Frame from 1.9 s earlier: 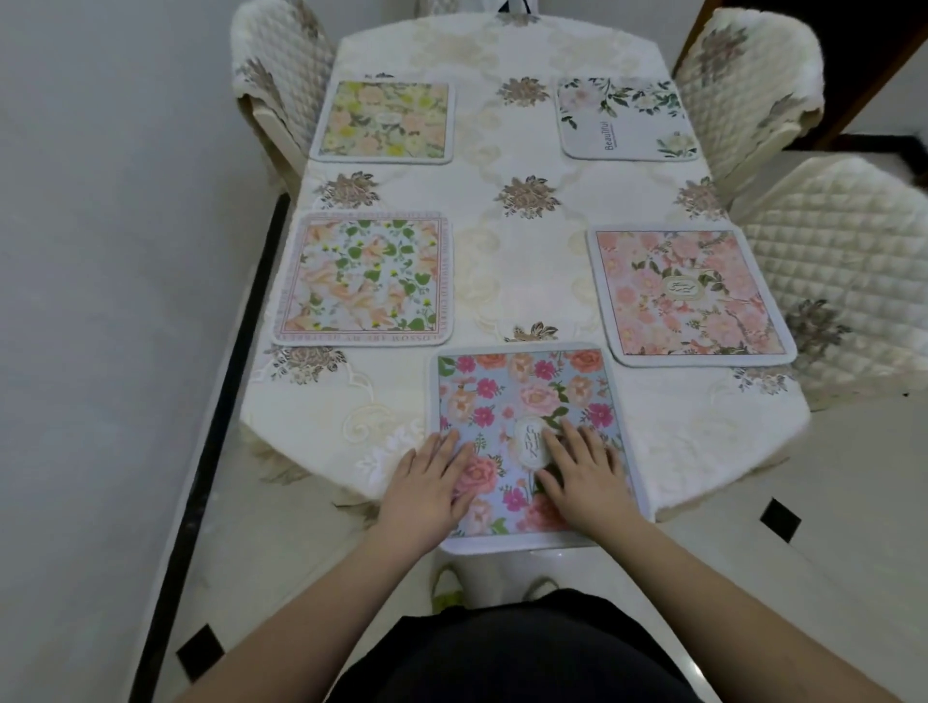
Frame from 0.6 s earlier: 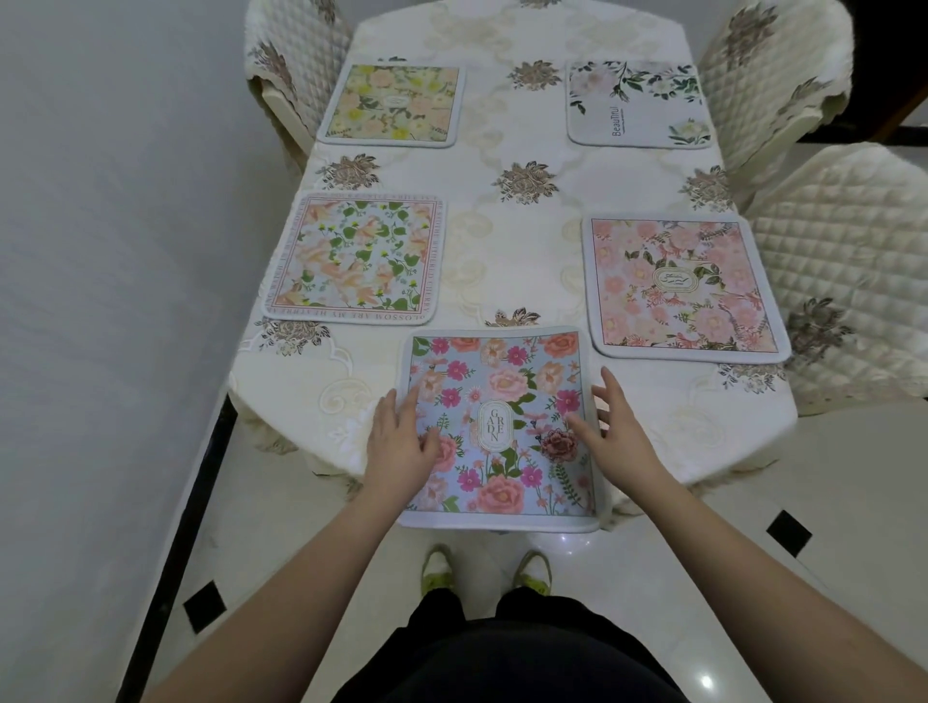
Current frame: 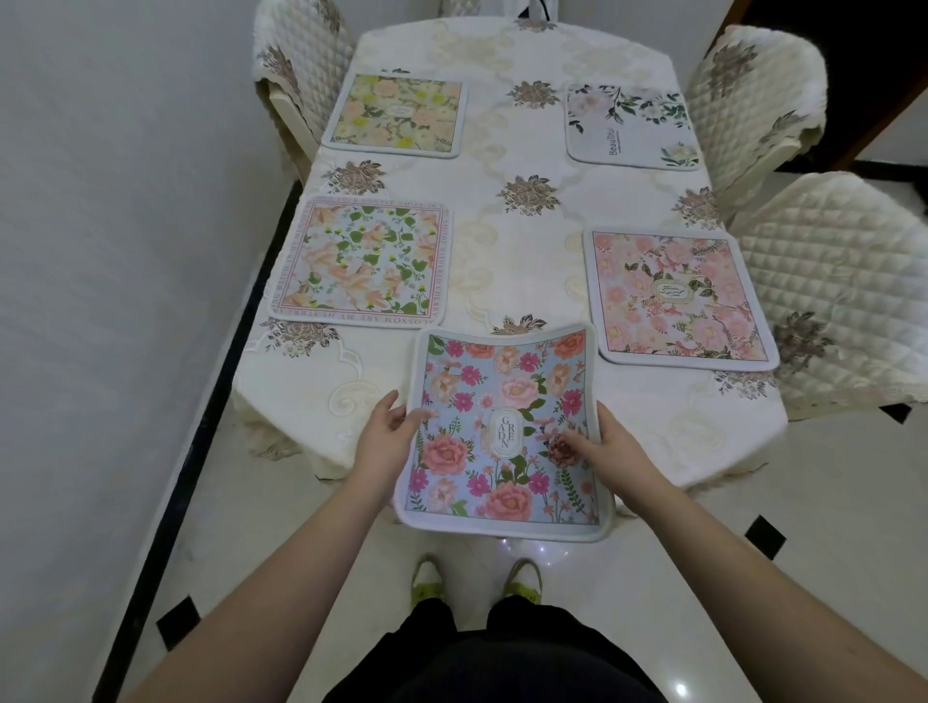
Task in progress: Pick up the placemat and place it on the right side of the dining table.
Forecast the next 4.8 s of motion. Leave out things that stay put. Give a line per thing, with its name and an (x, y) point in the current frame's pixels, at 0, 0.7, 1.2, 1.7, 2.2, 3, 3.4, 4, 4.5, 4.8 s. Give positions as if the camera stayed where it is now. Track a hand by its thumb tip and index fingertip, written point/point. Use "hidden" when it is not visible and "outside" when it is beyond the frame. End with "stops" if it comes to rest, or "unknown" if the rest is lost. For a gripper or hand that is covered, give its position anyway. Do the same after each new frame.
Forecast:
blue floral placemat: (505, 432) (547, 478) outside outside outside outside outside outside outside outside
left hand: (420, 409)/(397, 391) (473, 437)/(473, 389) (744, 589)/(761, 533) outside outside outside outside outside outside outside
right hand: (556, 424)/(565, 402) (621, 510)/(630, 488) outside outside outside outside outside outside outside outside

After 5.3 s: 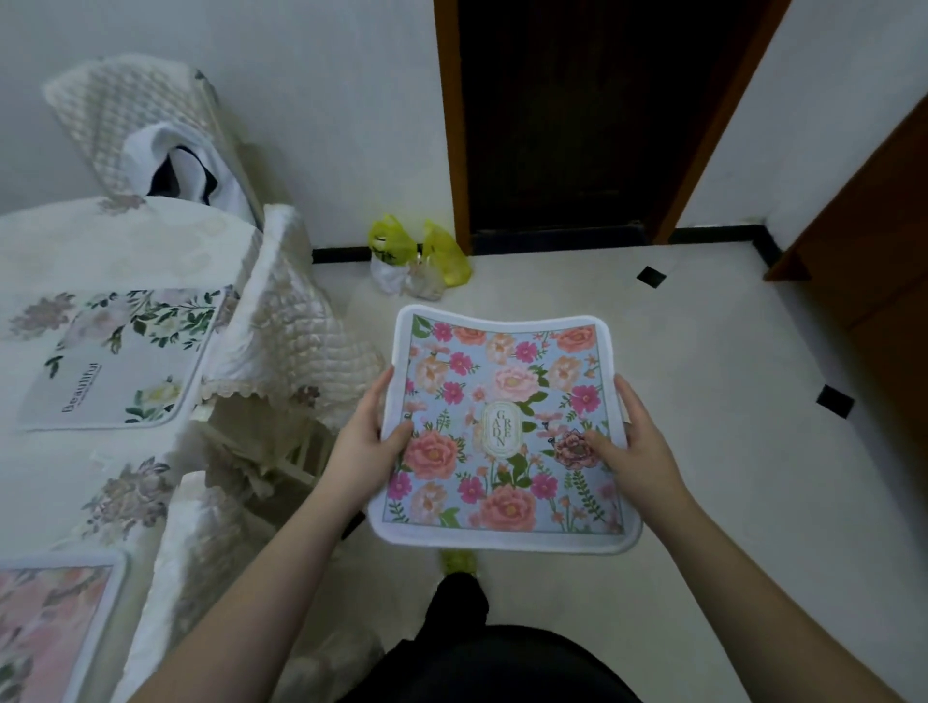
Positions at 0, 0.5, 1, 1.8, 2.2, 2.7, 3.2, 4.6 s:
blue floral placemat: (500, 429) (435, 297) (437, 214) (435, 144) (363, 127) (321, 109) (315, 69) (130, 166)
left hand: (412, 416)/(390, 363) (361, 292)/(342, 250) (373, 218)/(353, 184) (378, 147)/(355, 122) (311, 137)/(287, 115) (277, 133)/(248, 111) (277, 90)/(243, 76) (122, 206)/(78, 209)
right hand: (586, 432)/(611, 376) (506, 290)/(524, 243) (499, 211)/(504, 162) (483, 139)/(488, 111) (407, 114)/(408, 86) (358, 93)/(349, 60) (347, 54)/(335, 32) (135, 136)/(102, 126)

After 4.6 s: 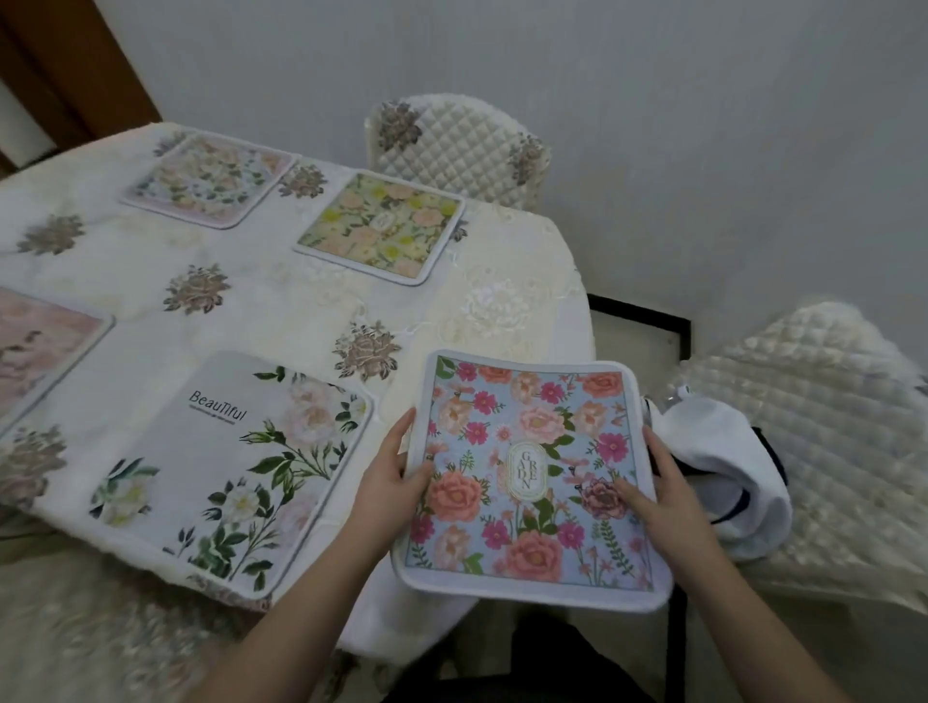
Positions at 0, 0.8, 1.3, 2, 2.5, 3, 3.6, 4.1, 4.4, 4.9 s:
blue floral placemat: (526, 471) (497, 371) (491, 376) (488, 375) (491, 369) (487, 378) stops
left hand: (433, 459)/(414, 407) (450, 420)/(426, 413) (454, 428)/(450, 436) (427, 438)/(437, 461) (417, 417)/(427, 430) (424, 380)/(395, 368) (425, 381)/(394, 365) (427, 382)/(395, 363) (424, 394)/(390, 374) (444, 371)/(424, 347)
right hand: (613, 478)/(638, 424) (533, 328)/(525, 307) (508, 317)/(504, 318) (506, 312)/(498, 305) (497, 306)/(488, 298) (427, 370)/(405, 352) (420, 359)/(398, 339) (458, 315)/(450, 291) (482, 311)/(476, 288) (470, 336)/(464, 310)

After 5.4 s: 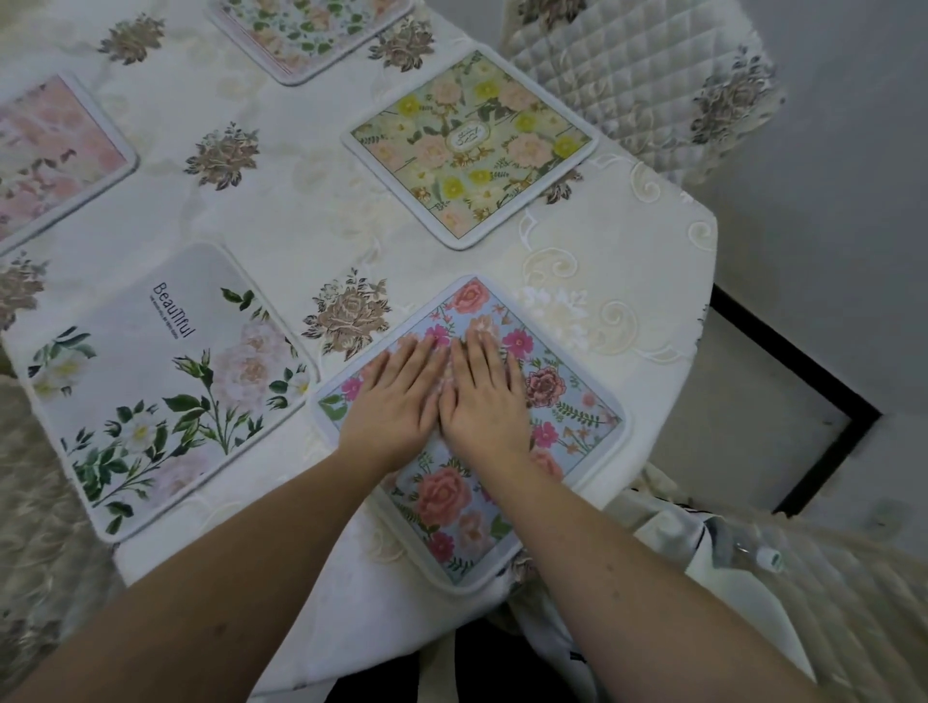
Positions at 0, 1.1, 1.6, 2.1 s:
left hand: (437, 390)/(438, 349) (364, 402)/(379, 356) (388, 417)/(416, 378) (349, 421)/(368, 370)
right hand: (450, 378)/(463, 337) (569, 431)/(609, 403) (396, 450)/(438, 415) (422, 502)/(458, 466)

